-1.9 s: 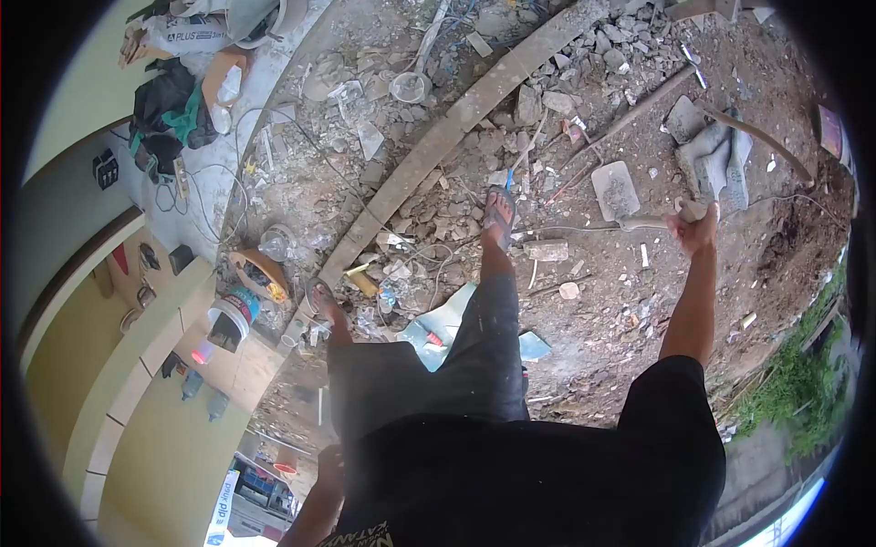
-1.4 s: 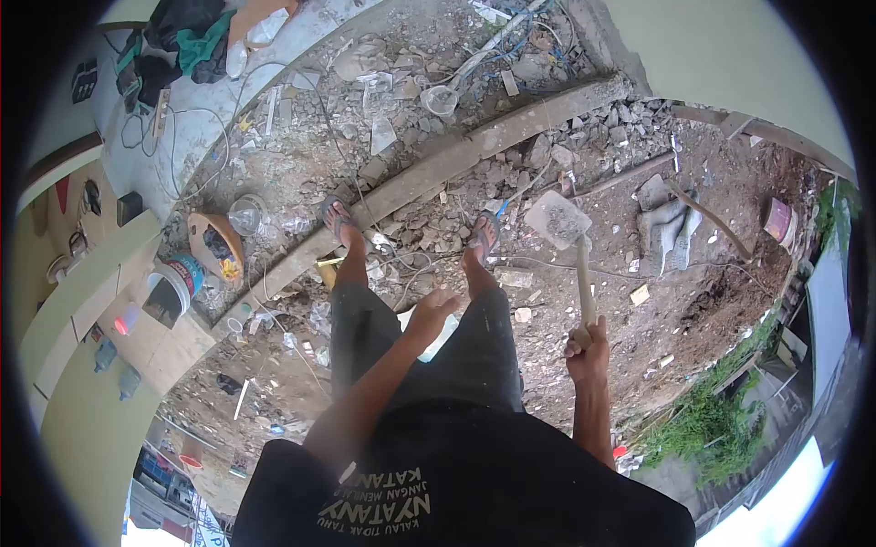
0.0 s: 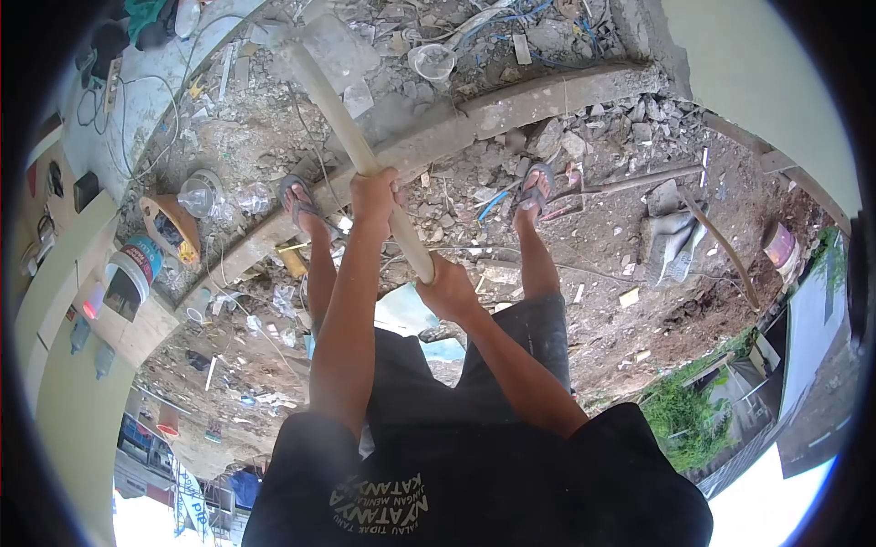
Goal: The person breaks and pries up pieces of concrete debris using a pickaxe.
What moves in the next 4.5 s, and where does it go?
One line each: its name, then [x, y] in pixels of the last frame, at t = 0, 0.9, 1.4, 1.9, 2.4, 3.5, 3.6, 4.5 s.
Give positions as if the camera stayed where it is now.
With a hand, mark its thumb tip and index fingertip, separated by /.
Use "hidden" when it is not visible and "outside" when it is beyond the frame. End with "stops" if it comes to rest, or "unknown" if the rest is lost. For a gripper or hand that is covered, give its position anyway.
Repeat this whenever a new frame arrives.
hoe with wooden handle: [342, 126] [359, 171] [327, 184] [346, 199] [426, 237] [393, 241] [390, 237] [445, 218]
left hand: [396, 169]/[394, 177] [423, 190]/[422, 198] [401, 183]/[400, 194] [426, 212]/[424, 222] [456, 236]/[454, 244] [424, 200]/[434, 197] [422, 201]/[434, 197] [476, 168]/[490, 168]
right hand: [419, 276]/[424, 262] [490, 281]/[488, 270] [485, 263]/[482, 252] [508, 290]/[506, 277] [530, 312]/[531, 299] [512, 269]/[511, 254] [519, 257]/[515, 240] [569, 186]/[569, 181]

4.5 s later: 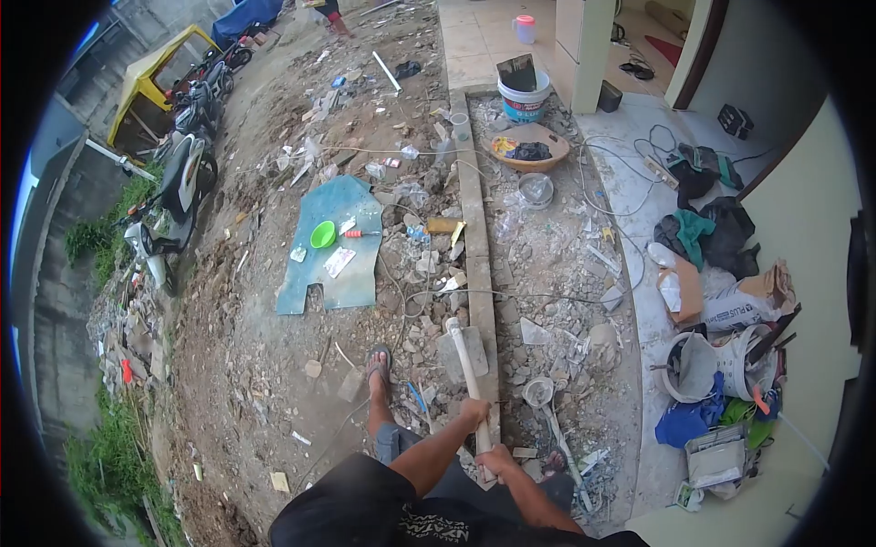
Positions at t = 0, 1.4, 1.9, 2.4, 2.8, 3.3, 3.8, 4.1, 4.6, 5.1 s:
hoe with wooden handle: [469, 376] [435, 326] [467, 360] [459, 374] [478, 383] [452, 313] [427, 325] [483, 395] [453, 315] [458, 372]
left hand: [489, 405]/[487, 413] [469, 356]/[465, 367] [489, 392]/[486, 397] [480, 398]/[478, 403] [489, 403]/[487, 407] [477, 342]/[471, 346] [457, 350]/[454, 359] [492, 415]/[489, 420] [478, 344]/[472, 347] [478, 416]/[473, 421]
right hand: [475, 459]/[479, 459] [463, 452]/[468, 446] [469, 481]/[474, 475] [472, 490]/[478, 485] [472, 488]/[476, 486] [467, 435]/[471, 431] [454, 443]/[460, 438] [472, 492]/[477, 492] [468, 434]/[475, 429] [458, 485]/[465, 479]

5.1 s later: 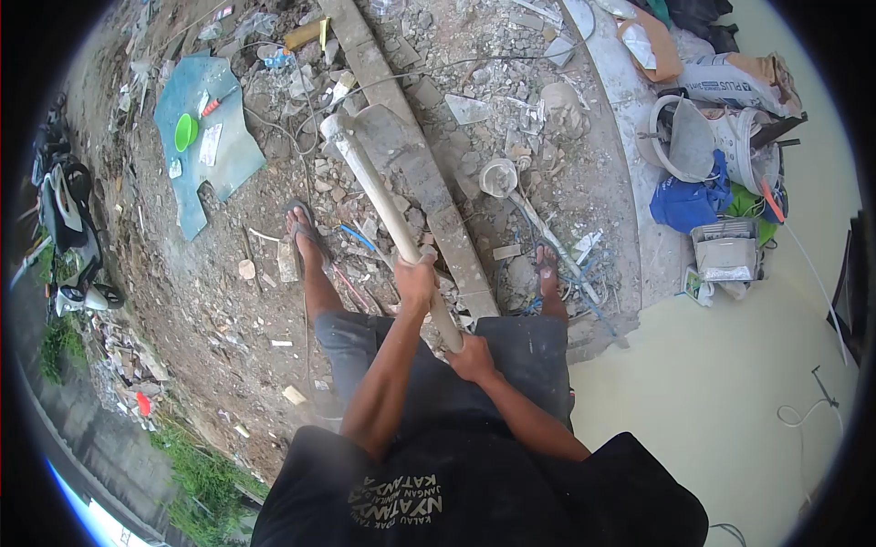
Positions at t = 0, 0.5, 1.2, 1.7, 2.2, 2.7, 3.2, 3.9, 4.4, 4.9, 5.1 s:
hoe with wooden handle: [382, 201] [396, 168] [386, 187] [403, 186] [340, 132] [315, 150] [378, 187] [340, 137] [349, 175] [394, 203] [349, 130]
left hand: [431, 252]/[427, 261] [425, 198]/[424, 207] [423, 219]/[423, 228] [432, 223]/[431, 230] [393, 175]/[394, 183] [382, 199]/[383, 208] [424, 247]/[424, 255] [387, 178]/[387, 189] [397, 227]/[398, 237] [429, 256]/[430, 264] [394, 173]/[395, 185]
right hand: [445, 349]/[451, 336] [435, 294]/[441, 289] [440, 312]/[445, 307] [440, 321]/[446, 316] [421, 266]/[425, 259] [415, 291]/[420, 281] [432, 340]/[436, 331] [415, 290]/[418, 279] [422, 333]/[426, 319] [439, 352]/[444, 343] [420, 285]/[424, 272]

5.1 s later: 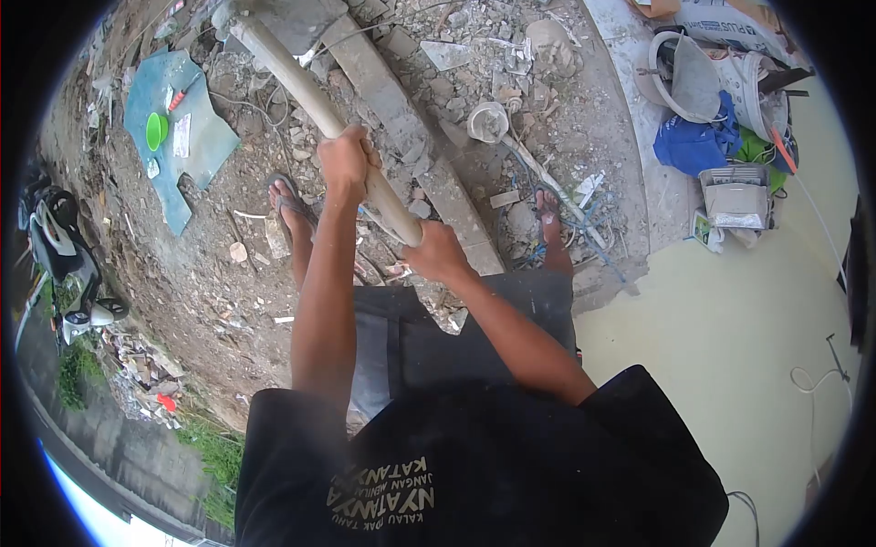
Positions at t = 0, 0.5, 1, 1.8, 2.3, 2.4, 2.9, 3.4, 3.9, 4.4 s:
hoe with wooden handle: [307, 93] [305, 126] [375, 216] [433, 240] [520, 230] [538, 224] [605, 229] [566, 234] [497, 224] [473, 224]
left hand: [362, 130]/[365, 143] [366, 168]/[369, 179] [421, 239]/[421, 240] [455, 249]/[459, 255] [315, 343]/[319, 337] [344, 349]/[348, 346] [359, 317]/[356, 315] [327, 314]/[326, 315] [327, 314]/[332, 311] [330, 313]/[336, 310]
right hand: [407, 248]/[412, 234] [412, 280]/[414, 264] [462, 342]/[470, 326] [481, 320]/[487, 302] [549, 284]/[556, 286] [567, 278]/[572, 278] [612, 276]/[616, 278] [582, 291]/[588, 292] [542, 284]/[544, 288] [527, 287]/[533, 288]

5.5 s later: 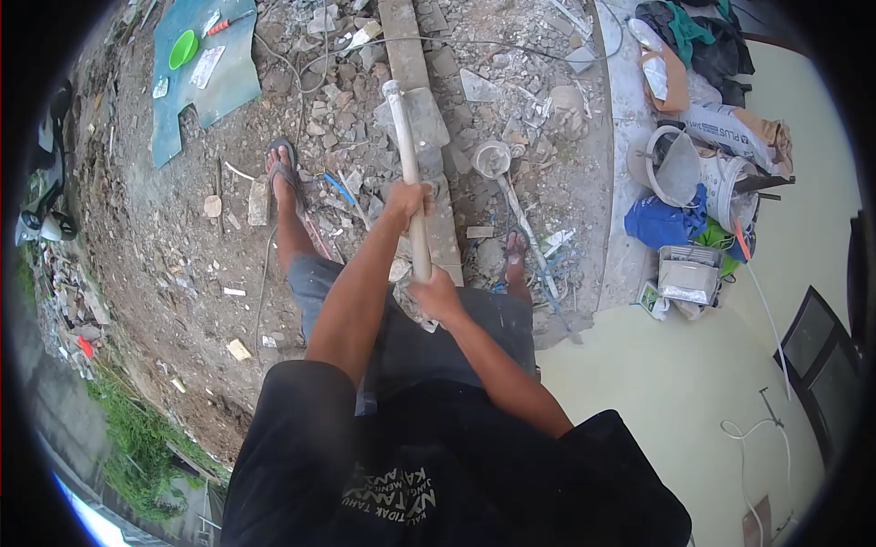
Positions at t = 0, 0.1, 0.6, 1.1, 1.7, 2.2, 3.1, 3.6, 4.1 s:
hoe with wooden handle: [408, 157] [414, 167] [366, 172] [508, 127] [500, 134] [509, 138] [517, 154] [513, 152] [512, 150]
dark concrete chunk: hidden hidden hidden [402, 189] [393, 188] [167, 233] hidden hidden hidden
left hand: [434, 186]/[429, 197] [436, 208]/[431, 216] [403, 223]/[397, 230] [410, 212]/[391, 199] [403, 181]/[392, 178] [166, 234]/[163, 251] [423, 208]/[415, 199] [415, 215]/[410, 202] [413, 206]/[409, 199]
right hand: [412, 284]/[418, 279] [411, 305]/[414, 300] [412, 344]/[415, 328] [532, 225]/[536, 223] [538, 215]/[540, 211] [540, 205]/[541, 206] [529, 220]/[534, 218] stops

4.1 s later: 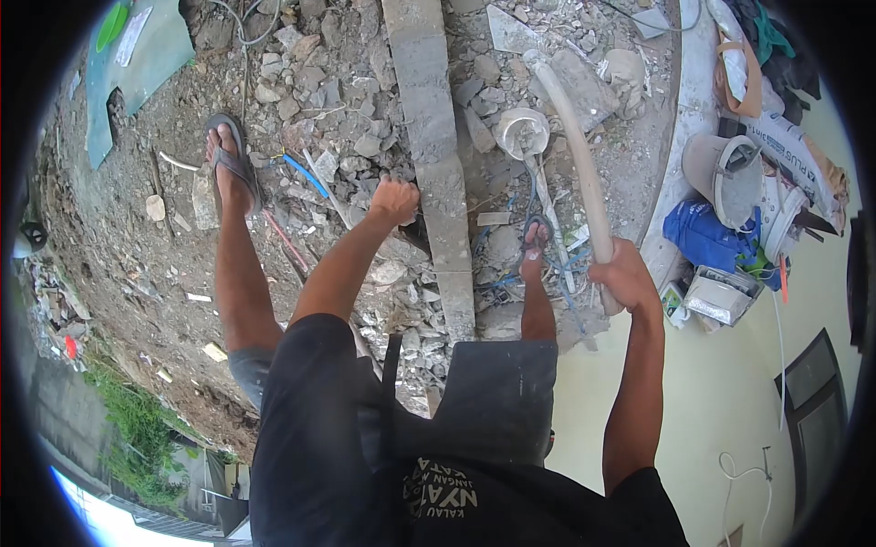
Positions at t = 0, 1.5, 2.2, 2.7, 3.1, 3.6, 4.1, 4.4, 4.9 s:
hoe with wooden handle: [580, 150] [585, 160] [475, 64] [412, 105] [456, 210] [452, 216] [399, 36] [454, 219] [453, 242]
left hand: [411, 198]/[405, 187] [265, 77]/[260, 95] [535, 112]/[517, 129] [470, 166]/[457, 183] [468, 238]/[461, 242] [467, 250]/[464, 262] [472, 144]/[463, 169] [465, 247]/[460, 257] [472, 285]/[467, 296]
right hand: [593, 273]/[598, 265] [587, 274]/[585, 264] [470, 363]/[474, 351] [451, 403]/[452, 370] [446, 418]/[448, 405] [450, 413]/[451, 396] [457, 378]/[458, 345] [457, 444]/[455, 428] [454, 429]/[455, 417]

